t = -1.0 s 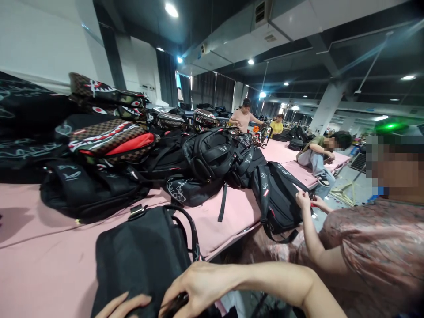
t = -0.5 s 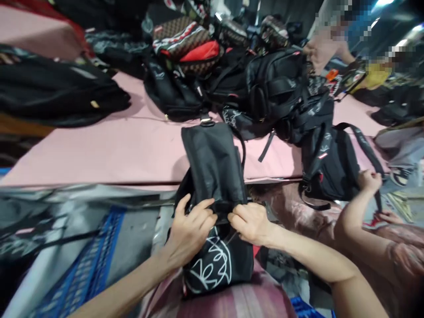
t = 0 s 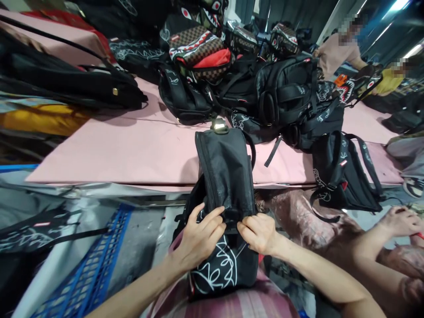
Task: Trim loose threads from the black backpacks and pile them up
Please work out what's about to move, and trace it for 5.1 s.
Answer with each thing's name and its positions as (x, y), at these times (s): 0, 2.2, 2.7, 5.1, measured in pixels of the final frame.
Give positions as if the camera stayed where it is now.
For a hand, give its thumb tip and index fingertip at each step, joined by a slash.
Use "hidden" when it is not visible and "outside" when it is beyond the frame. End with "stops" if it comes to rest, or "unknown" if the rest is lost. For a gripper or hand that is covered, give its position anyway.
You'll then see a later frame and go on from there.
black backpack with white scribble print: (222, 215) (188, 201) (183, 202) (238, 195)
small black thread snips: hidden (219, 194) (192, 187) hidden
left hand: (221, 226)/(224, 227) (140, 184)/(144, 182) (173, 186)/(169, 190) (199, 177)/(193, 188)
right hand: (243, 228)/(237, 228) (215, 200)/(217, 185) (194, 191)/(193, 182) (300, 182)/(296, 181)

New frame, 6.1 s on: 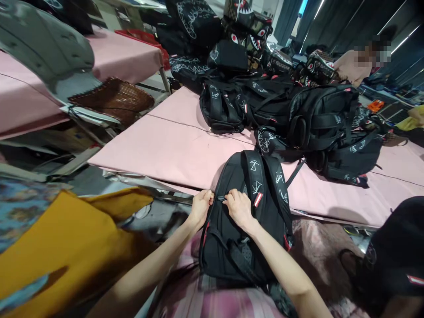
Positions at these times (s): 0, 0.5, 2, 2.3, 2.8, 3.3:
black backpack with white scribble print: (245, 219) (248, 219) (250, 210) (252, 189) (260, 176) (285, 174)
small black thread snips: (223, 199) (241, 200) (288, 200) (291, 193) (295, 182) (299, 172)
left hand: (214, 191)/(212, 197) (188, 176)/(190, 167) (251, 183)/(248, 179) (240, 165)/(236, 162) (274, 142)/(274, 144) (290, 149)/(281, 154)
right hand: (225, 201)/(227, 199) (242, 202)/(242, 198) (285, 196)/(283, 194) (281, 200)/(284, 191) unknown

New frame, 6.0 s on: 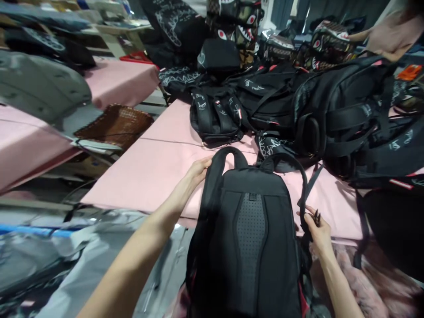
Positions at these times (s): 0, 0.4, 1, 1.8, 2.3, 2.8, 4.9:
black backpack with white scribble print: (248, 240) (249, 250) (256, 218) (258, 211) (249, 266) (243, 270) (245, 267)
small black thread snips: (317, 218) (320, 229) (299, 224) (271, 218) (277, 220) (270, 266) hidden
right hand: (305, 213)/(304, 206) (308, 227)/(309, 219) (281, 201)/(271, 195) (273, 219)/(265, 220) (283, 218)/(267, 214) (277, 252)/(259, 244) (259, 213)/(257, 215)

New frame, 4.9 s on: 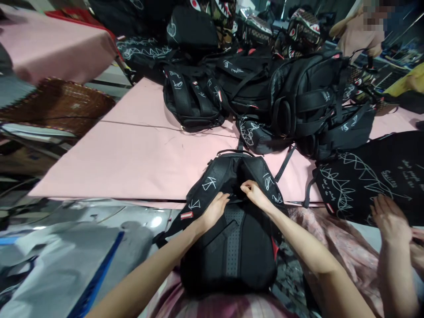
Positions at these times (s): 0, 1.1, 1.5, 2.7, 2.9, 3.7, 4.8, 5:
black backpack with white scribble print: (231, 228) (231, 228) (232, 231) (234, 219) (234, 219) (235, 220) (234, 219) (231, 219)
small black thread snips: hidden (241, 194) (254, 187) (254, 177) (250, 179) (261, 166) (307, 289) (293, 301)
left hand: (227, 199)/(231, 197) (230, 190)/(232, 195) (232, 202)/(227, 213) (240, 180)/(242, 183) (240, 181)/(242, 184) (236, 181)/(245, 173) (155, 279)/(163, 266) (176, 288)/(178, 262)
right hand: (241, 185)/(240, 188) (240, 193)/(240, 196) (250, 188)/(251, 183) (258, 180)/(256, 178) (251, 181)/(250, 181) (259, 170)/(257, 166) (293, 280)/(286, 276) (282, 292)/(277, 294)

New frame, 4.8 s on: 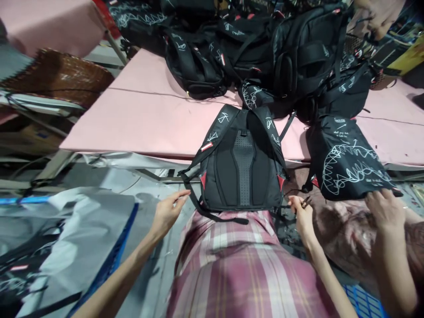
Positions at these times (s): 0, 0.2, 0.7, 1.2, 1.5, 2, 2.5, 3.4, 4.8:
black backpack with white scribble print: (243, 163) (241, 163) (242, 163) (254, 160) (252, 161) (254, 160) (253, 165) (254, 164) hidden
small black thread snips: (305, 202) (294, 211) (281, 214) (269, 215) (260, 215) (247, 214) (236, 200) (251, 194) hidden
left hand: (185, 198)/(188, 194) (202, 205)/(200, 192) (217, 209)/(200, 180) (218, 201)/(213, 181) (227, 220)/(232, 218) (217, 205)/(231, 201) (222, 206)/(225, 201) (196, 188)/(198, 190) unknown
right hand: (294, 198)/(289, 200) (286, 205)/(282, 212) (281, 213)/(276, 213) (228, 203)/(228, 211) (256, 215)/(257, 224) (238, 214)/(239, 220) (230, 208)/(231, 199) (247, 196)/(245, 194) unknown

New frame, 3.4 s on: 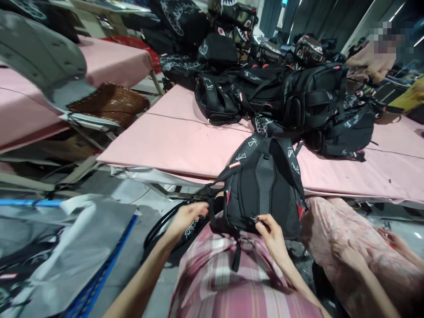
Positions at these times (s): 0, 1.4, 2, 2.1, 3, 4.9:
small black thread snips: (260, 223) hidden (263, 166) (263, 163) (255, 154) (259, 154)

